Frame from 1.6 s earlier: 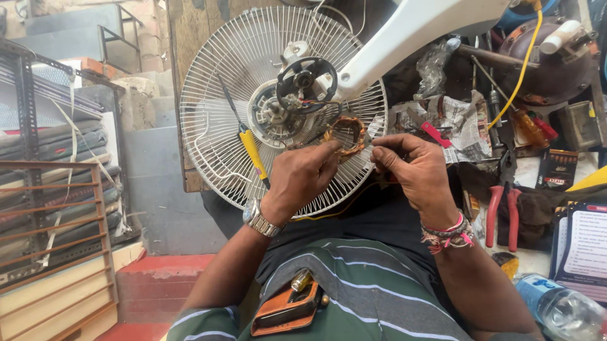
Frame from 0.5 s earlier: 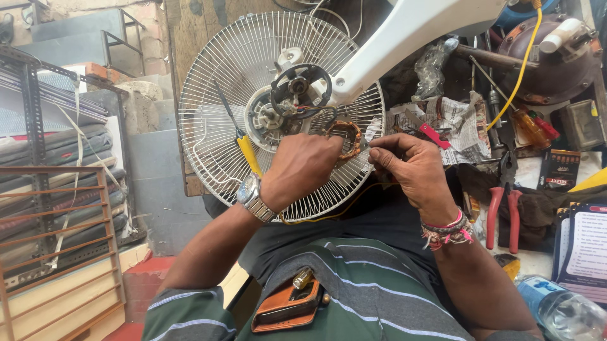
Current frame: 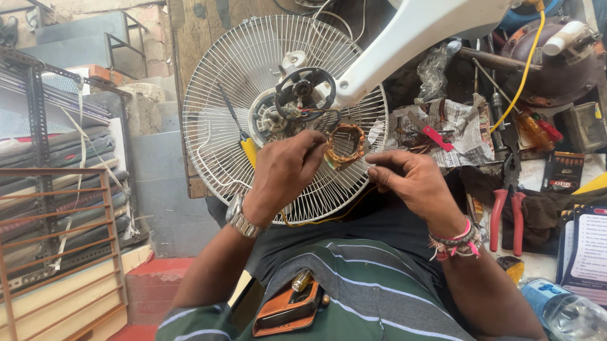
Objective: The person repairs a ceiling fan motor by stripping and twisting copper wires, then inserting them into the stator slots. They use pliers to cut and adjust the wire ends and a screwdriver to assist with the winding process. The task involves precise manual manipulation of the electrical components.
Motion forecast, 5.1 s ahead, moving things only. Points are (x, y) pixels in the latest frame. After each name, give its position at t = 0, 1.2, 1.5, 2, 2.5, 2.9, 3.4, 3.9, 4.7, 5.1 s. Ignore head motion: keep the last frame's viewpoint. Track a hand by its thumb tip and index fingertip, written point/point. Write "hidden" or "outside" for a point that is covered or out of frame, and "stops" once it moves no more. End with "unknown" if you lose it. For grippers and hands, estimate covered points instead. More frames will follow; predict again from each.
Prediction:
left hand: (326, 147)/(322, 142) (334, 174)/(338, 153) (335, 171)/(341, 156) (341, 170)/(343, 156) (337, 166)/(335, 158) (330, 167)/(329, 158) (334, 157)/(332, 149) (347, 151)/(346, 143) (331, 157)/(333, 142) (337, 176)/(338, 166)
right hand: (373, 170)/(367, 159) (354, 188)/(352, 182) (351, 190)/(348, 183) (353, 176)/(349, 173) (362, 170)/(361, 158) (346, 166)/(346, 152) (343, 165)/(345, 157) (347, 161)/(350, 133) (347, 150)/(347, 136) (351, 195)/(345, 183)

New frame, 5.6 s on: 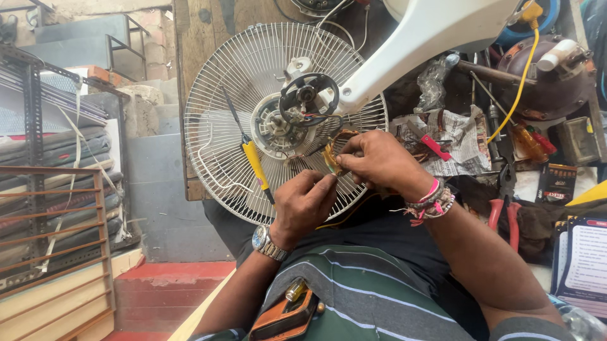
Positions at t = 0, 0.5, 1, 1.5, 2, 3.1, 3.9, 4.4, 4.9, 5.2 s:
left hand: (335, 184)/(334, 175) (336, 185)/(337, 176) (341, 183)/(343, 174) (336, 182)/(336, 172) (336, 181)/(334, 172) (331, 160)/(343, 145) (326, 154)/(337, 156) (329, 145)/(331, 152) (333, 147)/(334, 151) (335, 162)/(340, 160)
right hand: (339, 158)/(341, 164) (337, 158)/(337, 164) (338, 155)/(342, 162) (337, 154)/(339, 162) (353, 174)/(353, 160) (350, 177)/(348, 167) stops

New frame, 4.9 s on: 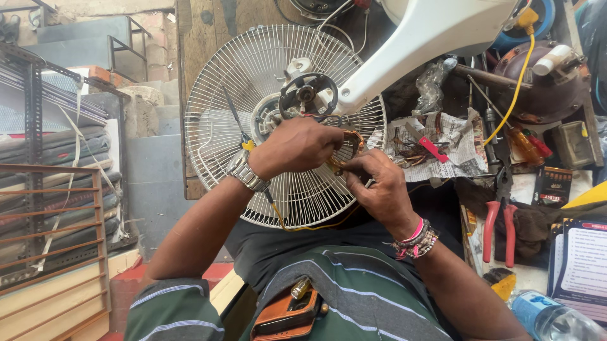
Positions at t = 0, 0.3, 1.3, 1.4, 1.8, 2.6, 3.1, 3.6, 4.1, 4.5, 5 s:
left hand: (332, 144)/(333, 149) (334, 160)/(339, 158) stops
right hand: (348, 176)/(347, 166) (347, 176)/(347, 167) (350, 174)/(350, 164) (350, 174)/(350, 164) (350, 167)/(352, 160) (350, 167)/(351, 157) (343, 178)/(345, 169) (340, 174)/(342, 163) (334, 163)/(349, 163) (349, 175)/(356, 164) (355, 167)/(345, 160)

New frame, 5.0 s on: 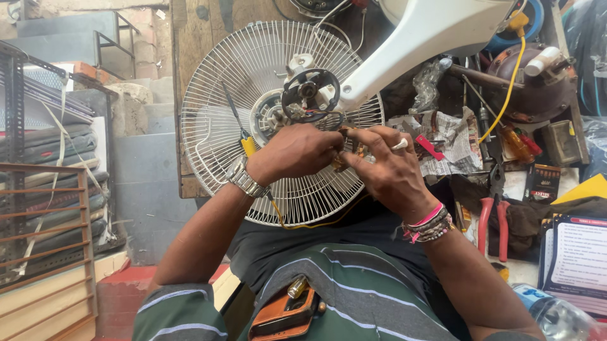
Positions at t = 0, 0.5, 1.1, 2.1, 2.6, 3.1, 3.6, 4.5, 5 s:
right hand: (357, 162)/(348, 156) (346, 176)/(344, 165) (345, 160)/(350, 151) (336, 162)/(345, 145) (354, 164)/(344, 154) (350, 163)/(340, 153) (346, 154)/(350, 152) (354, 166)/(340, 155) (338, 157)/(351, 152)

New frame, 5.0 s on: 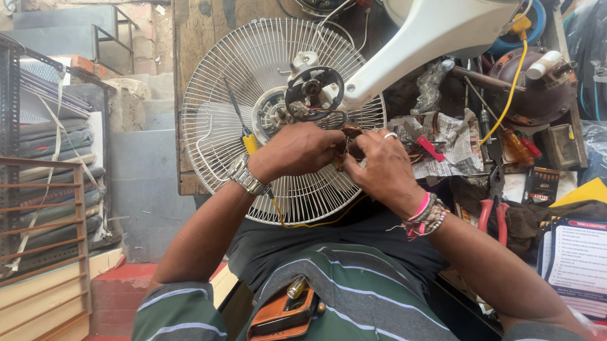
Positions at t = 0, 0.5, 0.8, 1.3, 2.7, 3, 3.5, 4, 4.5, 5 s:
left hand: (338, 154)/(336, 152) (338, 153)/(338, 148) (338, 153)/(339, 148) (338, 152)/(340, 147) (341, 155)/(341, 147) (340, 153)/(338, 149) (342, 158)/(336, 152) (342, 152)/(338, 150) (344, 145)/(340, 147) (323, 174)/(320, 164)
right hand: (344, 158)/(357, 153) (366, 165)/(354, 159) (357, 165)/(349, 160) (360, 163)/(348, 156) (362, 155)/(370, 144) (361, 157)/(370, 147) (361, 154)/(368, 145) (369, 158)/(377, 150) (377, 164)/(384, 153) (400, 223)/(407, 214)

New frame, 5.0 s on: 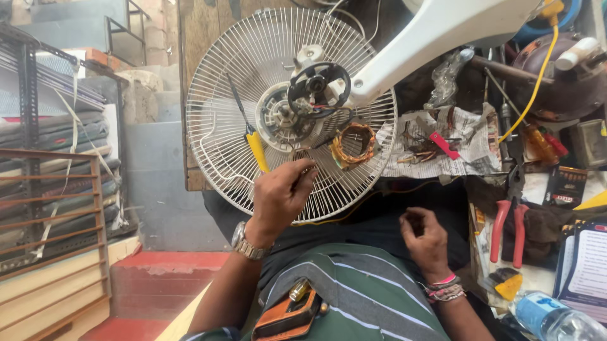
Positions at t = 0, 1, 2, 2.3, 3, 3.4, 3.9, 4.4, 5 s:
red-handled pliers: (511, 206) (511, 206) (511, 206) (514, 204) (424, 187) (397, 174) (377, 163) (377, 170) (529, 208)
left hand: (316, 171)/(313, 161) (325, 160)/(323, 148) (351, 170)/(348, 164) (333, 178)/(326, 175) (337, 176)/(332, 170) (341, 176)/(337, 170) (342, 177)/(338, 171) (340, 177)/(336, 171) (333, 197)/(330, 195)
right hand: (403, 219)/(410, 210) (396, 222)/(401, 213) (452, 213)/(459, 211) (488, 228)/(513, 219) (424, 203)/(428, 190) (403, 183)/(398, 157) (388, 175)/(385, 157) (380, 181)/(380, 159) (506, 230)/(539, 214)

